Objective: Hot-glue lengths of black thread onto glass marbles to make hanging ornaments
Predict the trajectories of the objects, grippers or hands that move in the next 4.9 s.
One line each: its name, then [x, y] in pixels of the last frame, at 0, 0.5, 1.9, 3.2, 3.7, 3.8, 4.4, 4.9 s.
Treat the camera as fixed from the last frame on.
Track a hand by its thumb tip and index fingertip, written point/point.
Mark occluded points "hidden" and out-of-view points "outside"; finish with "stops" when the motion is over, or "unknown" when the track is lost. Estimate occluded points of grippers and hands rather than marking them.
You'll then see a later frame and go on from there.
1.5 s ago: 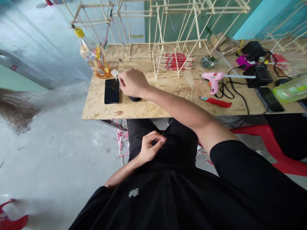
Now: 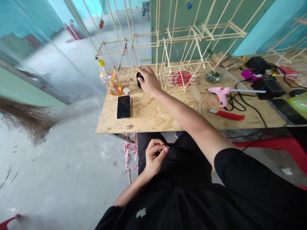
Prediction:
left hand: [168, 147]/[169, 149] [167, 124]/[166, 125] [203, 120]/[199, 122] [161, 112]/[159, 116] stops
right hand: [140, 80]/[137, 71] [166, 137]/[160, 132] [198, 121]/[195, 123] [222, 71]/[217, 73] [221, 69]/[221, 72] [220, 74]/[222, 76] [223, 75]/[222, 78] [225, 76]/[221, 79]

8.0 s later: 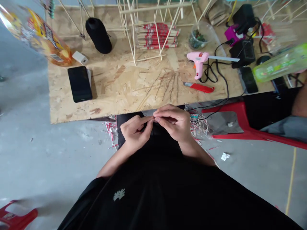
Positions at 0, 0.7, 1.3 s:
left hand: [152, 118]/[155, 118] [163, 122]/[165, 118] [166, 105]/[165, 107]
right hand: [155, 118]/[153, 117] [161, 122]/[161, 119] [181, 98]/[182, 95]

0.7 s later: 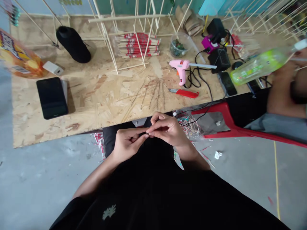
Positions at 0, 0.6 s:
left hand: [150, 134]/[152, 129] [151, 117]/[150, 118]
right hand: [147, 135]/[146, 133] [166, 107]/[167, 104]

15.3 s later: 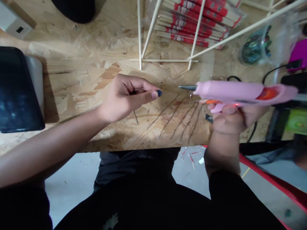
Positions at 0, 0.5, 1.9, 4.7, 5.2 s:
pink hot glue gun: [237, 95] [253, 73] hidden outside outside
right hand: [226, 109]/[217, 104] [234, 87]/[241, 83] unknown

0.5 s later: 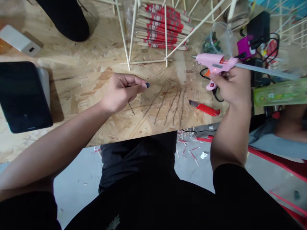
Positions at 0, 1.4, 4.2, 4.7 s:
pink hot glue gun: [216, 65] hidden [239, 59] [239, 59]

